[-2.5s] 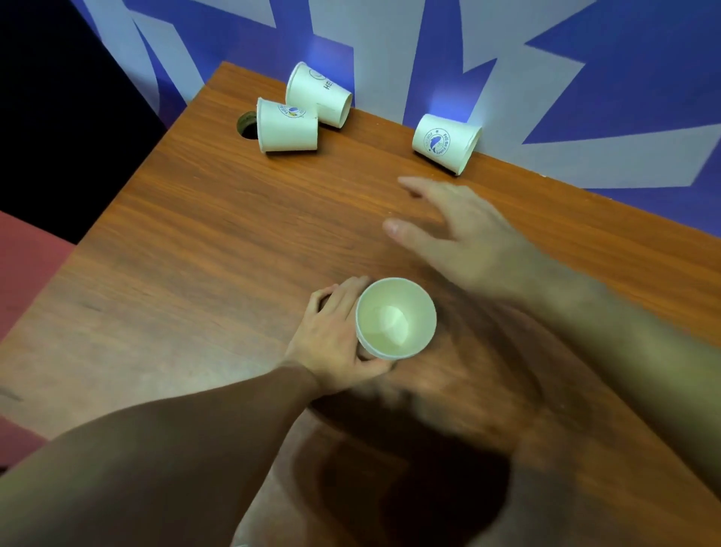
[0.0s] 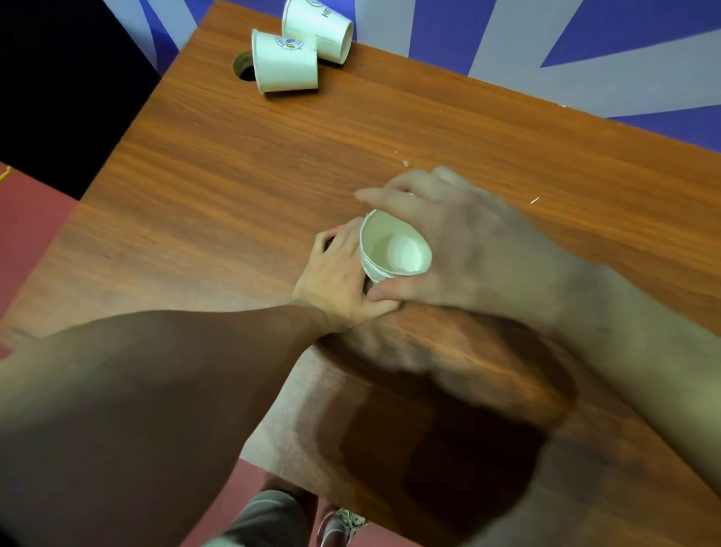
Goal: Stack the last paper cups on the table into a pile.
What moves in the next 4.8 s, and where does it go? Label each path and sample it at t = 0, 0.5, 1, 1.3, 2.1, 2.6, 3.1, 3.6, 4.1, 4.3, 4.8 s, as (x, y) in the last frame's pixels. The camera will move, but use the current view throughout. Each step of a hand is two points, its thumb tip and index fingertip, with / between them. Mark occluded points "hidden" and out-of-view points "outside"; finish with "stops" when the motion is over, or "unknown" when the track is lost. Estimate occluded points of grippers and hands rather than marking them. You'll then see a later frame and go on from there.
short stack of white paper cups: hidden hidden (378, 239) (378, 224) (383, 229) (383, 229) (402, 237) (388, 243) (387, 227) (388, 232) (388, 234)
white paper cup with round logo: (284, 63) (284, 63) (284, 63) (284, 63) (294, 60) (341, 102) (403, 202) (390, 222) (388, 208) (389, 213) (389, 217)
white paper cup with HELLO print: (318, 28) (318, 28) (318, 28) (318, 28) (318, 28) (318, 28) (318, 28) (318, 28) (316, 72) (323, 91) (344, 79)

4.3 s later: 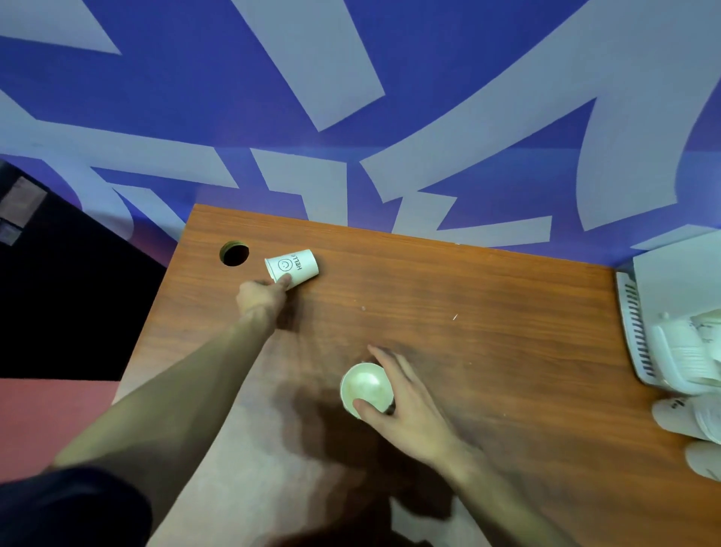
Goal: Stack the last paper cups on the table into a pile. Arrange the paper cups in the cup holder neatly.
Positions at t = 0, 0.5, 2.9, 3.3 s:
short stack of white paper cups: (366, 390) (366, 390) (411, 400) (556, 479)
white paper cup with HELLO print: (293, 268) (315, 287) hidden hidden
left hand: (288, 274)/(276, 286) (308, 298)/(300, 315) (402, 445)/(405, 397) outside/(569, 484)
right hand: (356, 402)/(369, 346) (356, 393)/(368, 342) (402, 449)/(423, 389) outside/(586, 474)

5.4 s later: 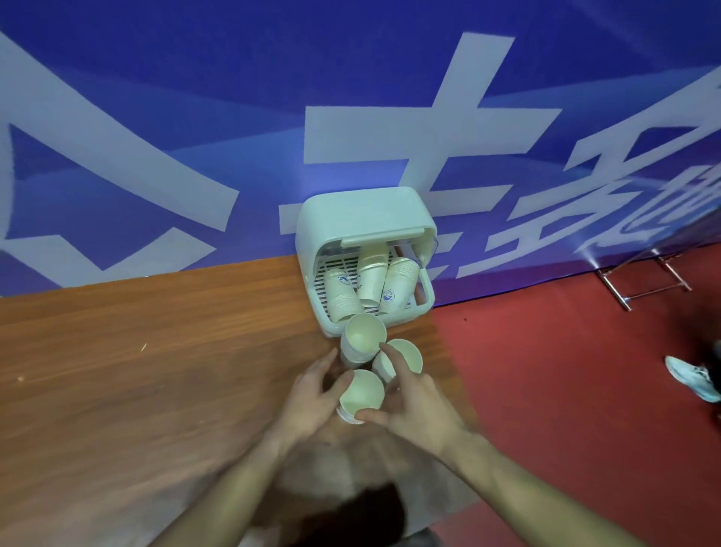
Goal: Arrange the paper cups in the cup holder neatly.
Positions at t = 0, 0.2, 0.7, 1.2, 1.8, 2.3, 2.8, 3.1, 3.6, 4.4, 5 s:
stack of paper cups with blue logo: (341, 294) (341, 294) (341, 294) (345, 298) (340, 256) (324, 251) (331, 257) stops
stack of paper cups with black print: (372, 274) (372, 274) (372, 274) (372, 274) (372, 274) (372, 274) (356, 276) (362, 269) (360, 263) (361, 251) (360, 254)
left hand: (357, 373)/(338, 348) (347, 344)/(340, 326) (350, 303)/(336, 289) (333, 301)/(329, 278) (343, 261)/(324, 255) (337, 272)/(328, 263) (339, 276)/(343, 278) (356, 272)/(352, 261) (363, 279)/(347, 265) (360, 273)/(365, 272) (369, 283)/(368, 284)
right hand: (356, 410)/(375, 345) (365, 344)/(377, 308) (365, 310)/(347, 286) (359, 295)/(325, 293) (333, 271)/(336, 262) (331, 258)/(339, 264) (355, 253)/(361, 256) (370, 258)/(380, 273) (353, 270)/(359, 268) (349, 261)/(364, 251) (382, 264)/(386, 253)

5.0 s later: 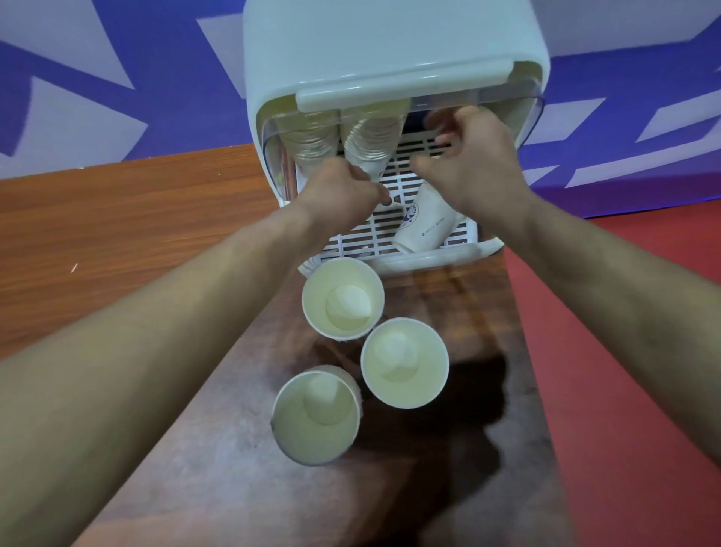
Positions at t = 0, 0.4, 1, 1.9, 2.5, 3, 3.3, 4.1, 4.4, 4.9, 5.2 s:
stack of paper cups with blue logo: (431, 218) (450, 199) (443, 177) (432, 131) (439, 129) (436, 138) stops
tall stack of white paper cups: (342, 299) (342, 299) (342, 299) (342, 299) (342, 299) (342, 299) (342, 299) (355, 298) (344, 299) (342, 288) (343, 189)
left hand: (385, 195)/(377, 197) (421, 201)/(421, 202) (435, 193)/(430, 188) (378, 176)/(363, 191) (384, 148)/(369, 165) (379, 168)/(369, 188) (365, 272)/(364, 216) (362, 355)/(360, 243) (362, 359)/(334, 247) (358, 342)/(343, 266) (352, 265)/(338, 170)
right hand: (413, 158)/(426, 135) (451, 188)/(472, 205) (411, 193)/(458, 169) (407, 141)/(447, 107) (420, 142)/(459, 110) (437, 178)/(448, 171) (382, 324)/(397, 279) (345, 340)/(343, 288) (334, 292)/(345, 287) (337, 282)/(349, 285) (337, 173)/(359, 205)

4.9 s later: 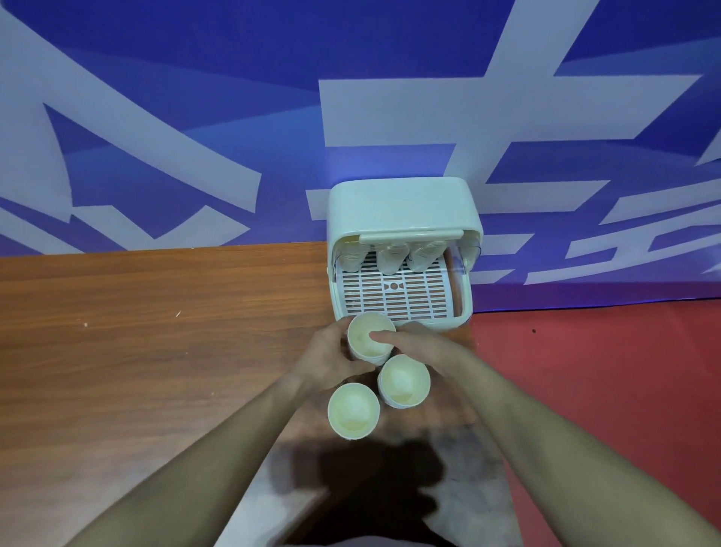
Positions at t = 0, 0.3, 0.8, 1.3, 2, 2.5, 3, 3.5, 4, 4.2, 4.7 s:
tall stack of white paper cups: (371, 337) (380, 284) (371, 278) (355, 269) stops
tall stack of white paper cups: (403, 381) (403, 381) (403, 381) (403, 381) (403, 381) (404, 381) (410, 332) (418, 285) (401, 271) stops
left hand: (379, 370)/(371, 324) (384, 322)/(378, 275) (376, 308)/(364, 271) (356, 284)/(346, 287) (377, 312)/(362, 336) (413, 357)/(420, 353) (406, 301)/(394, 330) (402, 283)/(403, 298) (386, 270)/(389, 280) (387, 264)/(391, 279) (389, 270)/(377, 288)
right hand: (370, 332)/(373, 336) (379, 278)/(386, 292) (382, 278)/(381, 285) (365, 265)/(363, 273) (393, 292)/(400, 306) (418, 368)/(406, 376) (427, 314)/(419, 319) (423, 263)/(429, 263) (411, 253)/(411, 257) (406, 248)/(407, 252) (411, 243)/(411, 259)

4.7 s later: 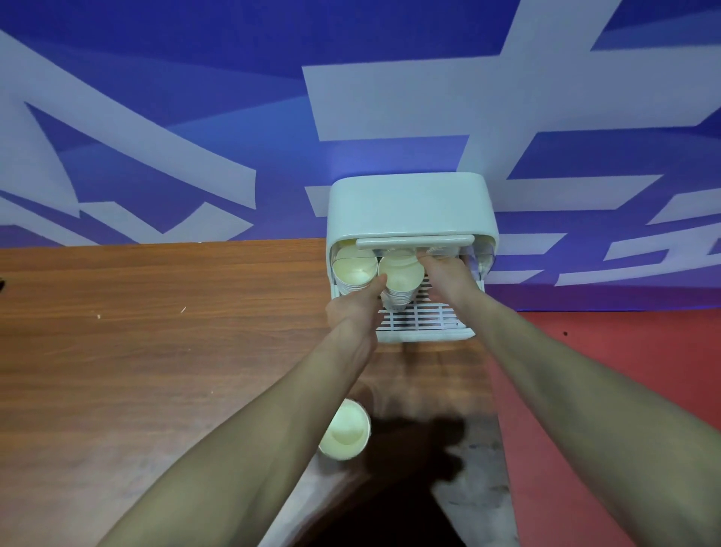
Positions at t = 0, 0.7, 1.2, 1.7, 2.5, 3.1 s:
short stack of white paper cups: (346, 430) (346, 430) (348, 423) (427, 301) (449, 284) (445, 273)
left hand: (389, 276)/(377, 295) (349, 385)/(336, 350) (337, 398)/(345, 408) (410, 301)/(412, 305) (441, 307)/(445, 308) (434, 307)/(444, 302)
right hand: (415, 247)/(414, 265) (352, 385)/(363, 368) (358, 409)/(361, 406) (445, 279)/(445, 291) (465, 281)/(458, 289) (458, 273)/(453, 284)

